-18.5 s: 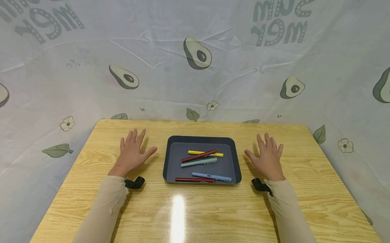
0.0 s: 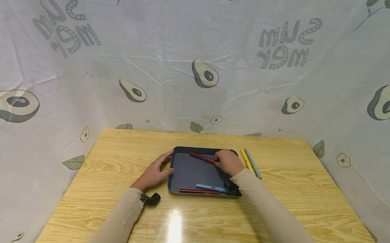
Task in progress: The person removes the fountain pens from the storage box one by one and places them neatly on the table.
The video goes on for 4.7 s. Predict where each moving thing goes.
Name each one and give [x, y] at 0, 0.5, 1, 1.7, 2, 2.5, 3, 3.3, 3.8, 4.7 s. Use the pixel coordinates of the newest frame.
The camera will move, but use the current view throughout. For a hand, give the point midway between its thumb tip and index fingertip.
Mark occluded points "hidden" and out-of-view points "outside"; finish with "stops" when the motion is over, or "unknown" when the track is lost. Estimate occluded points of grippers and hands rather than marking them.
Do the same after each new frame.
red fountain pen: [205, 159] [206, 162] [206, 163] [215, 158] [217, 152] [239, 148] [261, 157] [260, 165] [261, 169] [262, 171]
right hand: [218, 164] [219, 165] [219, 165] [227, 163] [230, 159] [250, 158] [270, 167] [269, 172] [267, 175] [264, 169]

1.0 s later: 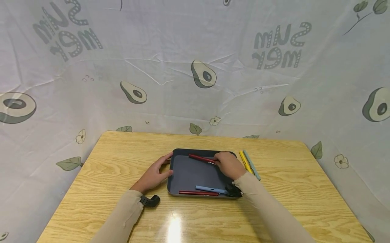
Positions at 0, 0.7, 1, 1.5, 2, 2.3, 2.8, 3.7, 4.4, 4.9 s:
red fountain pen: [205, 159] [213, 154] [215, 149] [236, 144] [257, 153] [256, 160] [257, 164] stops
right hand: [217, 163] [225, 160] [228, 157] [247, 155] [267, 165] [266, 170] [264, 172] [261, 166] [237, 174] [229, 190]

